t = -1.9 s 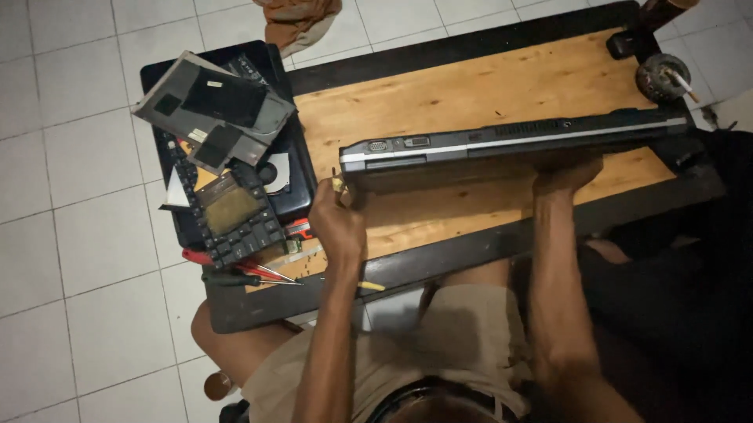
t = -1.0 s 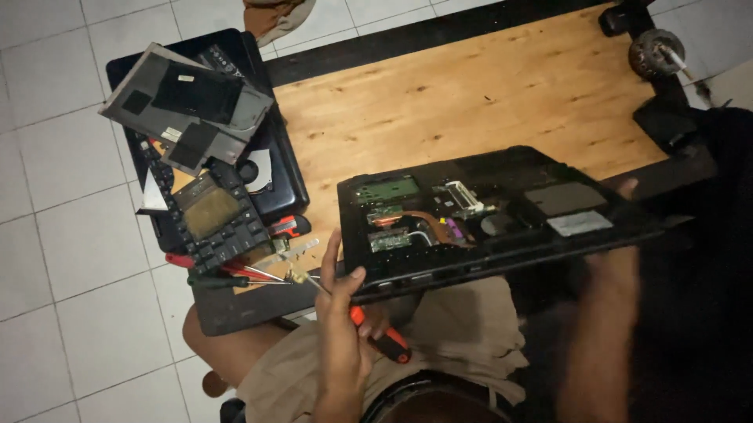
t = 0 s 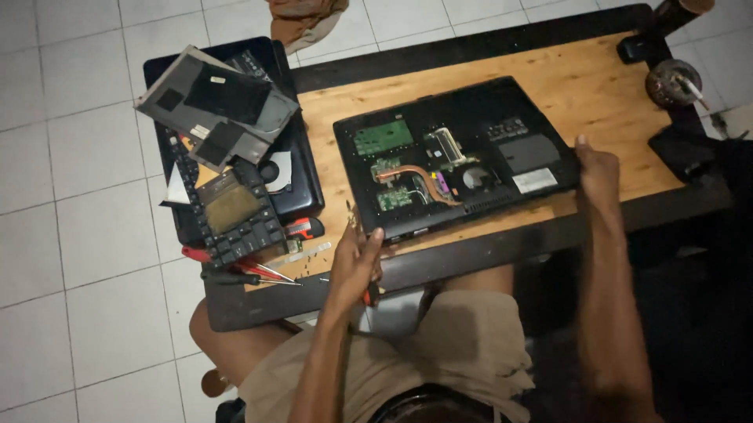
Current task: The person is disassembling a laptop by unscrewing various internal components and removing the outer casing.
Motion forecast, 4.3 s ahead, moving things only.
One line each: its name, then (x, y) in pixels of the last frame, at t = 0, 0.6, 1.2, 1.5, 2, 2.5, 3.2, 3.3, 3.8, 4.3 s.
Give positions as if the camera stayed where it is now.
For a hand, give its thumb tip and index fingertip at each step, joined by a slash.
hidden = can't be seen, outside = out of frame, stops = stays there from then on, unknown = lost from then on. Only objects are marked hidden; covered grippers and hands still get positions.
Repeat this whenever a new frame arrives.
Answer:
black laptop with exposed internals: (454, 155) (438, 140) (435, 134) stops
orange and black screwdriver: (366, 264) (369, 226) (372, 241) (449, 261) (463, 268) (462, 269) (450, 273) (450, 274) (454, 270) (454, 266)
left hand: (380, 231)/(371, 209) (382, 223)/(353, 202) (383, 228)/(380, 219) (449, 239)/(431, 212) (438, 212)/(436, 180) (437, 214)/(435, 182) (430, 211)/(430, 181) (431, 212)/(430, 181) (424, 210)/(427, 176) (456, 256)/(449, 263)
right hand: (578, 136)/(596, 165) (556, 121)/(548, 149) (471, 222)/(468, 233) (439, 274)/(441, 273) (461, 270)/(458, 283) (465, 266)/(468, 285) (453, 274)/(444, 281) (452, 273)/(444, 276) (455, 278)/(459, 262) (450, 282)/(458, 268)

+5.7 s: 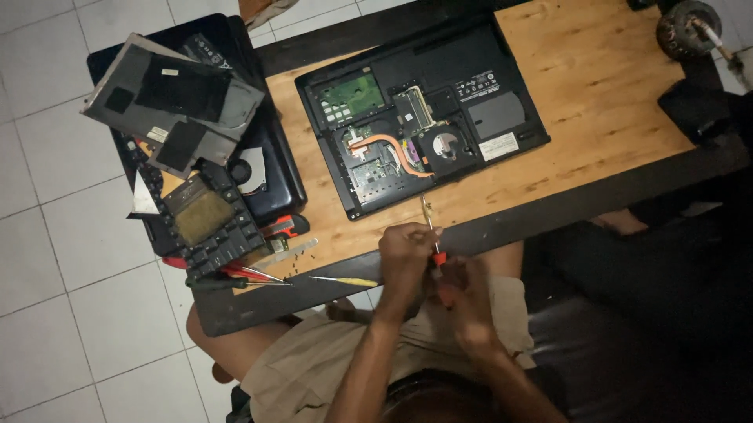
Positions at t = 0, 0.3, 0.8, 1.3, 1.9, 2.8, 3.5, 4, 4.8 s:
left hand: (441, 230)/(442, 238) (439, 231)/(441, 241) (418, 197)/(415, 171) (418, 193)/(416, 171) (415, 197)/(416, 174) (418, 198)/(414, 173) (413, 198)/(415, 172) (443, 229)/(431, 234) (438, 223)/(439, 215)
right hand: (439, 286)/(443, 265) (451, 267)/(440, 274) (454, 259)/(440, 267) (454, 256)/(436, 264) (452, 261)/(435, 266) (452, 258)/(435, 264) (439, 261)/(455, 250) (442, 263)/(452, 255) (440, 265)/(451, 255)

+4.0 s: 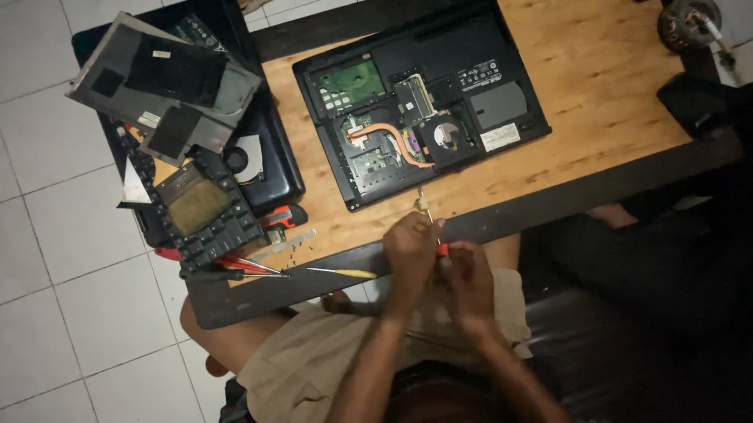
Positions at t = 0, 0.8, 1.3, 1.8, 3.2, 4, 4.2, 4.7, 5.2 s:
left hand: (442, 220)/(430, 225) (436, 214)/(437, 207) (439, 207)/(440, 211) (437, 207)/(434, 214) (438, 213)/(448, 213) (444, 222)/(452, 217) (445, 219)/(439, 224) (449, 220)/(447, 220) (446, 215)/(441, 217)
right hand: (442, 254)/(451, 247) (439, 256)/(450, 247) (454, 251)/(439, 260) (454, 252)/(437, 264) (452, 254)/(442, 261) (461, 256)/(454, 256) (447, 268)/(461, 258) (444, 265)/(463, 250) (439, 262)/(450, 248)

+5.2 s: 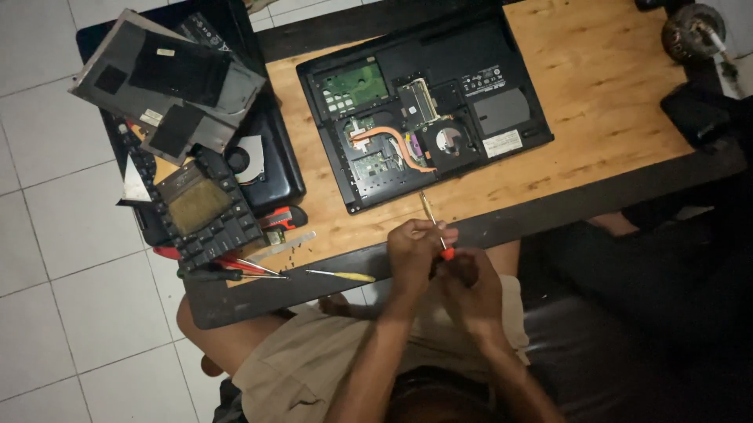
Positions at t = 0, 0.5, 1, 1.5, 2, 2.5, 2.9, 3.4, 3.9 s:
orange and black screwdriver: (447, 251) (450, 267) (430, 261) (422, 258) (406, 264) stops
left hand: (447, 221)/(441, 222) (413, 209)/(422, 210) (390, 216)/(401, 213) (358, 219)/(364, 211) (380, 206)/(384, 165) (385, 204)/(381, 169) (371, 211)/(378, 170) (405, 241)/(401, 244) (405, 238)/(402, 232)
right hand: (438, 268)/(450, 254) (453, 280)/(448, 273) (429, 278)/(440, 259) (427, 267)/(425, 264) (409, 276)/(401, 273) (413, 269)/(397, 277) (410, 268)/(409, 266) (411, 279)/(422, 256) (399, 295)/(403, 286)

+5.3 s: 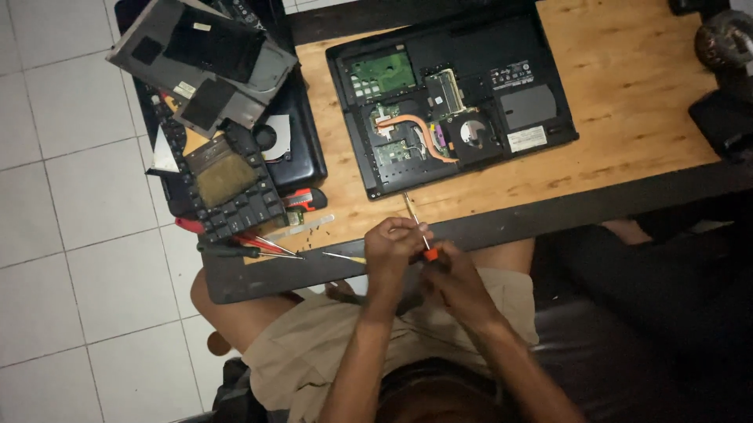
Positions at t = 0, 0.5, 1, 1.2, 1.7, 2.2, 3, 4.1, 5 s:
orange and black screwdriver: (429, 251) (421, 254) (426, 254) (419, 255) (423, 254) (416, 256) (427, 253) (429, 255) (460, 236)
left hand: (428, 223)/(418, 224) (424, 225)/(416, 222) (425, 224)/(419, 224) (417, 225)/(421, 225) (422, 225)/(420, 216) (417, 226)/(422, 225) (422, 228)/(420, 226) (408, 230)/(415, 219) (412, 199)/(413, 200)
right hand: (418, 263)/(418, 258) (414, 269)/(416, 274) (412, 274)/(417, 264) (429, 262)/(419, 260) (416, 259)/(408, 270) (426, 260)/(418, 265) (417, 269)/(419, 269) (435, 260)/(440, 256) (460, 243)/(467, 232)

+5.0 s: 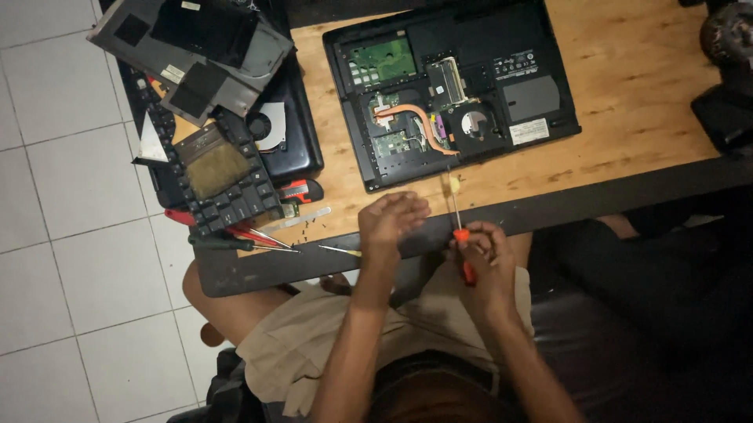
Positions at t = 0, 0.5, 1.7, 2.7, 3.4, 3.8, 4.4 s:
orange and black screwdriver: (461, 233) (419, 240) (403, 241) stops
left hand: (413, 194)/(413, 194) (394, 205)/(397, 199) (386, 205)/(398, 211) (386, 204)/(400, 211) (395, 209)/(406, 213) stops
right hand: (461, 240)/(468, 229) (413, 253)/(421, 232) outside (557, 369)/(591, 380) (553, 366)/(608, 369) (563, 375)/(590, 372) (549, 374)/(594, 373)

